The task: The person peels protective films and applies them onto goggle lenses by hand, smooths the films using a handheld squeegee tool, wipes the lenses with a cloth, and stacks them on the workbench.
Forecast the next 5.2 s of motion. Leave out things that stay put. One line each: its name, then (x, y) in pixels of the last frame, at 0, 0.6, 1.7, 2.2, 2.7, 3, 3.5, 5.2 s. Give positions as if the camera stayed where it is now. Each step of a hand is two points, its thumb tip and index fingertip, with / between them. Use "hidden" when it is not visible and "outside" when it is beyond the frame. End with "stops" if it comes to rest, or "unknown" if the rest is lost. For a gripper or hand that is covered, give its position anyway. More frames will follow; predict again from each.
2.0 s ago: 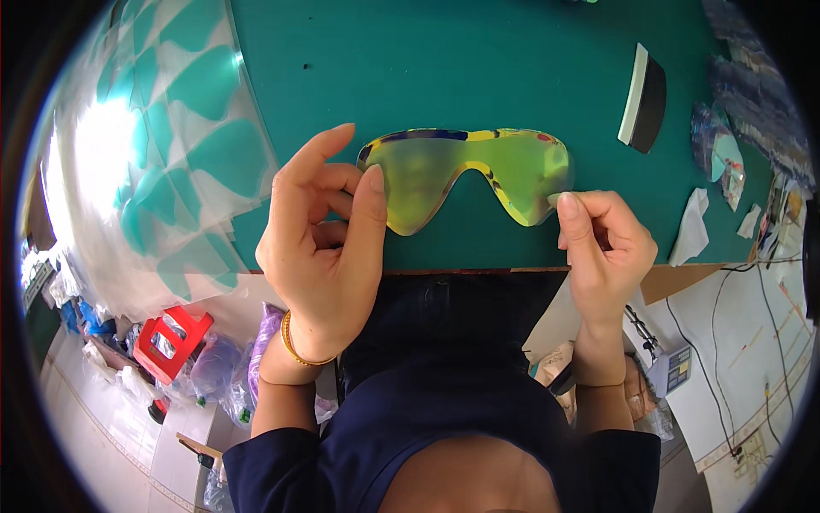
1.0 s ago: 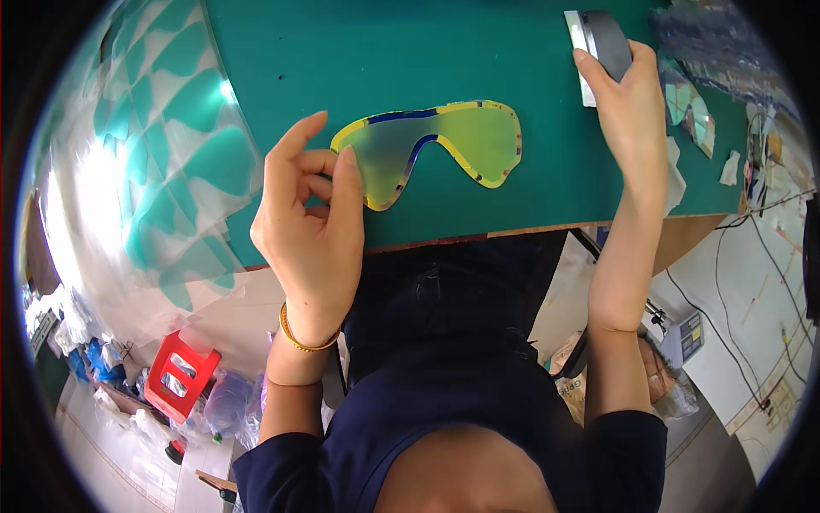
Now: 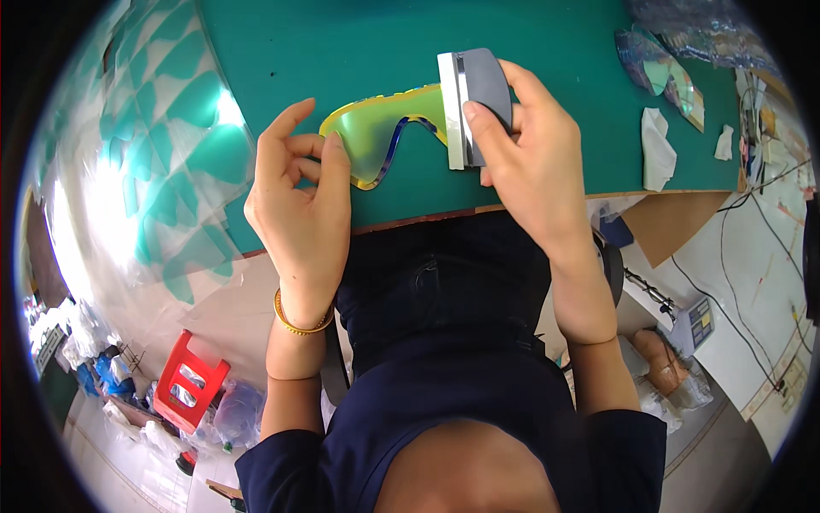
yellow mirrored goggle lens: (407, 108) (407, 108) (407, 108) (407, 108) (407, 108) (400, 112) (426, 1) outside
yellow mirrored goggle lens: hidden hidden hidden hidden hidden hidden (641, 64) (413, 108)
gray squeegee with white edge: (473, 106) (450, 96) (421, 88) (354, 125) (399, 110) (554, 66) stops
lens-shaped protective film: (404, 110) (380, 130) (361, 139) (335, 159) (355, 139) (401, 109) (427, 4) hidden
left hand: (334, 142)/(311, 109) (340, 139)/(306, 98) (330, 156)/(299, 117) (316, 176)/(286, 135) (258, 185)/(237, 147) (351, 140)/(332, 91) (386, 22)/outside unknown
right hand: (475, 105)/(484, 65) (450, 100)/(468, 58) (423, 89)/(432, 50) (365, 129)/(370, 86) (416, 113)/(424, 74) (646, 72)/(640, 55) (673, 82)/(673, 59) outside

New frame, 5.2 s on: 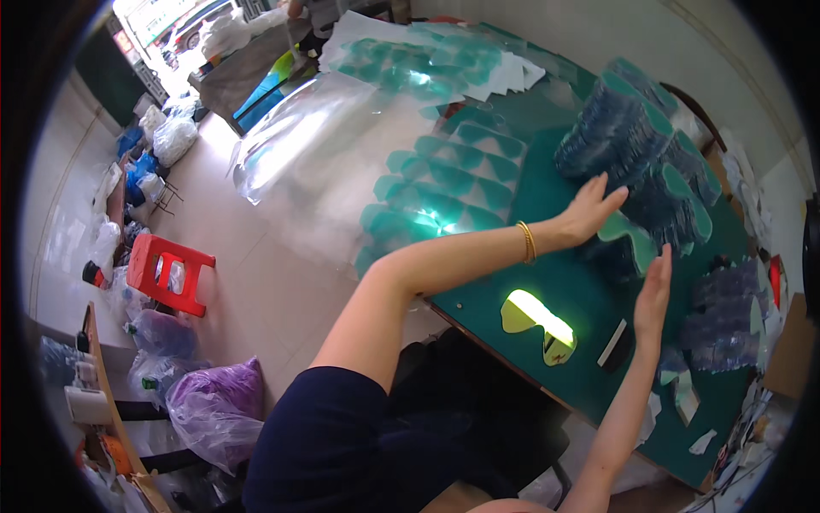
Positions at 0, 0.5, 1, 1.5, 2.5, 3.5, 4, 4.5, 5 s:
yellow mirrored goggle lens: (542, 319) (530, 307) (532, 313) (517, 324) (526, 326) (537, 324) stops
white wiping cloth: (651, 413) (647, 404) (570, 330) (541, 316) (551, 318) (605, 390) (628, 397) (648, 402) (648, 402)
clear backing sheet with teal films: (436, 199) (436, 199) (436, 199) (436, 199) (436, 199) (436, 199) (416, 237) (413, 230) (412, 230)
left hand: (623, 197)/(602, 179) (486, 344)/(526, 294) (499, 334)/(519, 294) (491, 338)/(516, 297) (490, 338)/(520, 290) (496, 335)/(516, 295) (378, 216)/(355, 185) (387, 211)/(358, 172) (372, 189)/(372, 185)
right hand: (654, 260)/(664, 244) (658, 412)/(666, 405) (584, 345)/(591, 330) (535, 331)/(539, 318) (546, 332)/(551, 324) (607, 392)/(613, 391) (624, 307)/(635, 280) (403, 246)/(429, 183) (410, 238)/(433, 193)

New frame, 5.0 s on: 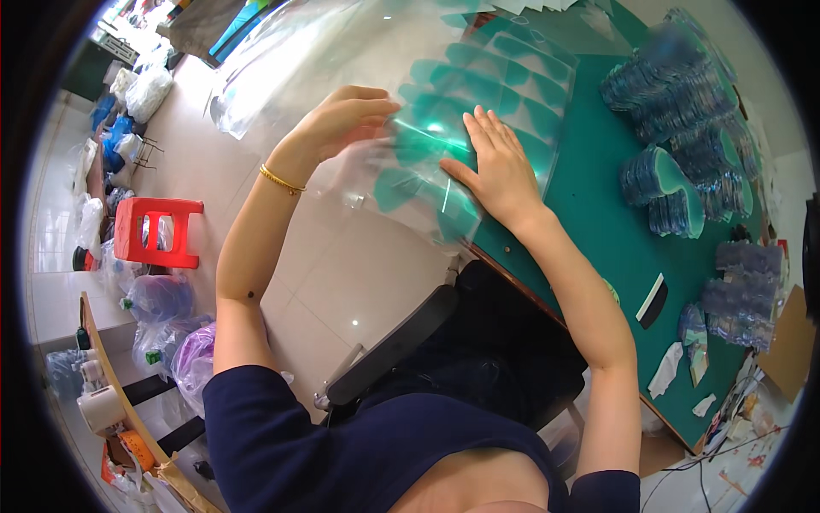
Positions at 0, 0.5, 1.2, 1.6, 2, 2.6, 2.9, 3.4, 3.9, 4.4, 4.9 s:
lens-shaped protective film: (432, 141) (460, 133) (612, 181) (592, 346) (587, 318) (581, 285) (581, 285) (581, 284) (581, 284) (588, 280) (585, 278)
clear backing sheet with teal films: (442, 156) (458, 159) (467, 151) stops
left hand: (398, 106)/(393, 102) (443, 127)/(453, 119) (468, 211)/(467, 160) (560, 334)/(555, 316) (555, 288)/(566, 279) (550, 255)/(558, 236) (549, 253)/(557, 234) stops
right hand: (443, 166)/(472, 114) (459, 118)/(462, 101) (615, 227)/(616, 215) (633, 372)/(648, 332) (625, 339)/(617, 341) (610, 319)/(604, 331) (610, 316)/(604, 330) (609, 314)/(604, 329) (609, 314)/(604, 328) (643, 308)/(644, 319) (638, 304)/(647, 304)

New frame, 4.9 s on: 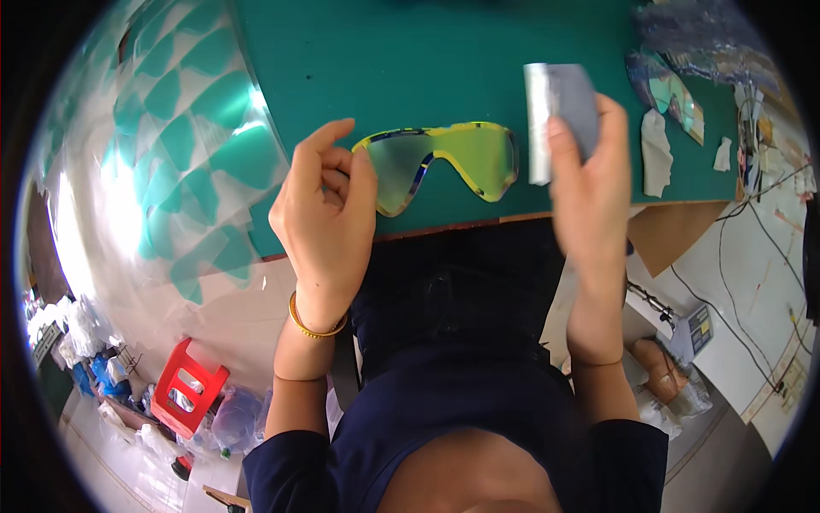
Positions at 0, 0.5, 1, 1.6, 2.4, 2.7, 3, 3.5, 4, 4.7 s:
yellow mirrored goggle lens: (436, 145) (436, 145) (436, 145) (436, 145) (436, 145) (436, 145) (436, 145) (436, 145) (436, 145) outside
gray squeegee with white edge: (561, 118) (557, 163) (512, 144) (498, 145) (482, 138) (449, 140) (402, 157) (376, 168) (578, 100) (590, 101)
lens-shaped protective film: (434, 146) (439, 147) (443, 141) (438, 143) (417, 153) (399, 163) (379, 174) (450, 146) (450, 146) outside
left hand: (359, 155)/(347, 128) (360, 152)/(347, 125) (350, 154)/(343, 126) (366, 160)/(360, 128) (361, 179)/(342, 139) (359, 180)/(341, 141) (358, 177)/(340, 142) (315, 190)/(299, 157) (382, 170)/(371, 117) outside
right hand: (547, 118)/(567, 100) (568, 158)/(569, 129) (511, 147)/(523, 110) (500, 143)/(507, 108) (488, 140)/(491, 104) (457, 142)/(461, 104) (420, 162)/(425, 122) (396, 174)/(400, 134) (596, 100)/(594, 71) (671, 94)/(667, 76)

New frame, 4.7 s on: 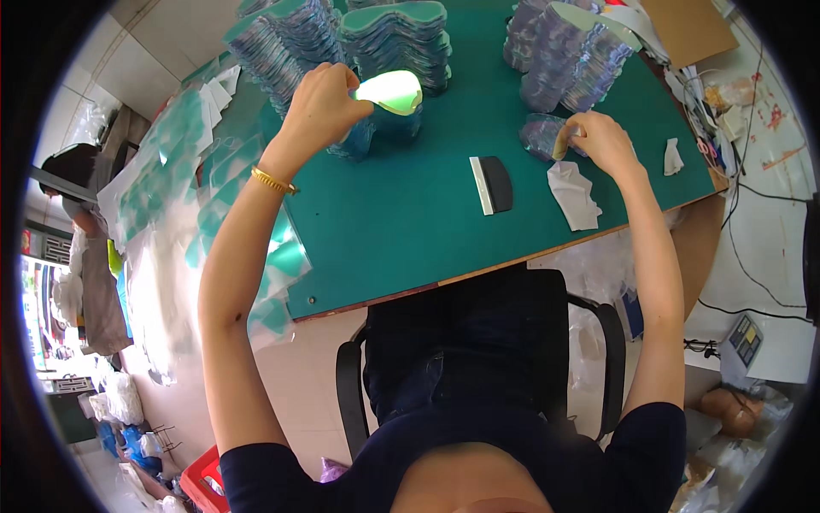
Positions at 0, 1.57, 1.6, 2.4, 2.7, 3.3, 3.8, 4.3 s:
yellow mirrored goggle lens: (565, 137) (381, 259) (382, 258) (391, 234) (396, 239) stops
white wiping cloth: (574, 195) (376, 226) (380, 224) (439, 210) (581, 203) stops
lens-shaped protective film: hidden hidden hidden hidden hidden (248, 286) (239, 289) (266, 132)
clear backing sheet with teal films: (246, 244) (246, 244) (246, 244) (246, 244) (246, 244) (264, 299) (254, 299) (262, 277)
left hand: (364, 105)/(351, 87) (376, 290)/(347, 239) (377, 290)/(349, 239) (373, 284)/(352, 242) (368, 299)/(348, 267) (237, 317)/(224, 322) (223, 310)/(224, 301) (218, 320)/(191, 312)
right hand: (580, 140)/(572, 127) (389, 238)/(387, 230) (390, 242)/(388, 235) (441, 227)/(449, 223) (586, 198)/(592, 189) (288, 239)/(265, 230) (220, 298)/(215, 292) (252, 149)/(253, 144)

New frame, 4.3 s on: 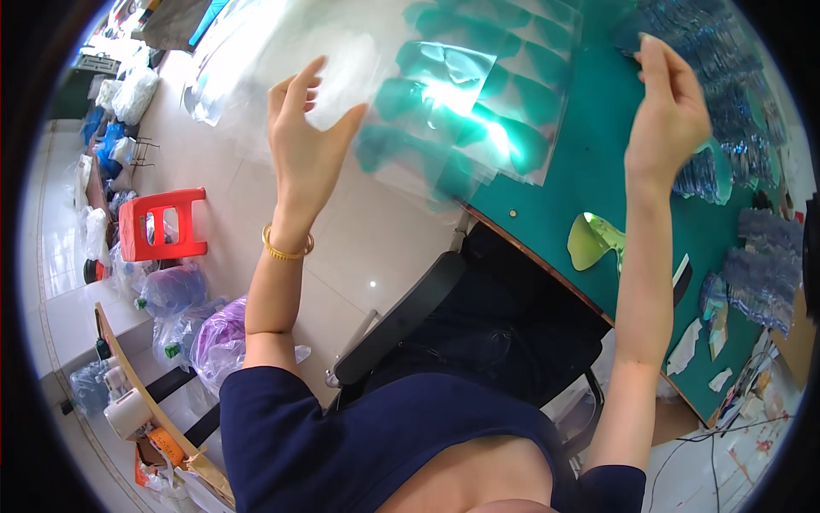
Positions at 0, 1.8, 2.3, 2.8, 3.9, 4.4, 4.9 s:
gray squeegee with white edge: (680, 278) (680, 278) (680, 278) (680, 278) (677, 281) (643, 283) (641, 282)
lens-shaped protective film: (628, 38) (586, 257) (585, 255) (585, 255) (587, 238) (586, 231) (586, 231)
left hand: (356, 107)/(328, 66) (564, 234)/(568, 209) (566, 229)/(570, 203) (566, 229)/(570, 201) (571, 221)/(576, 199) stops
right hand: (641, 49)/(637, 43) (647, 277)/(642, 287) (644, 274)/(639, 285) (643, 273)/(639, 284) (675, 275)/(685, 286) (639, 281)/(660, 270) (648, 281)/(660, 267)

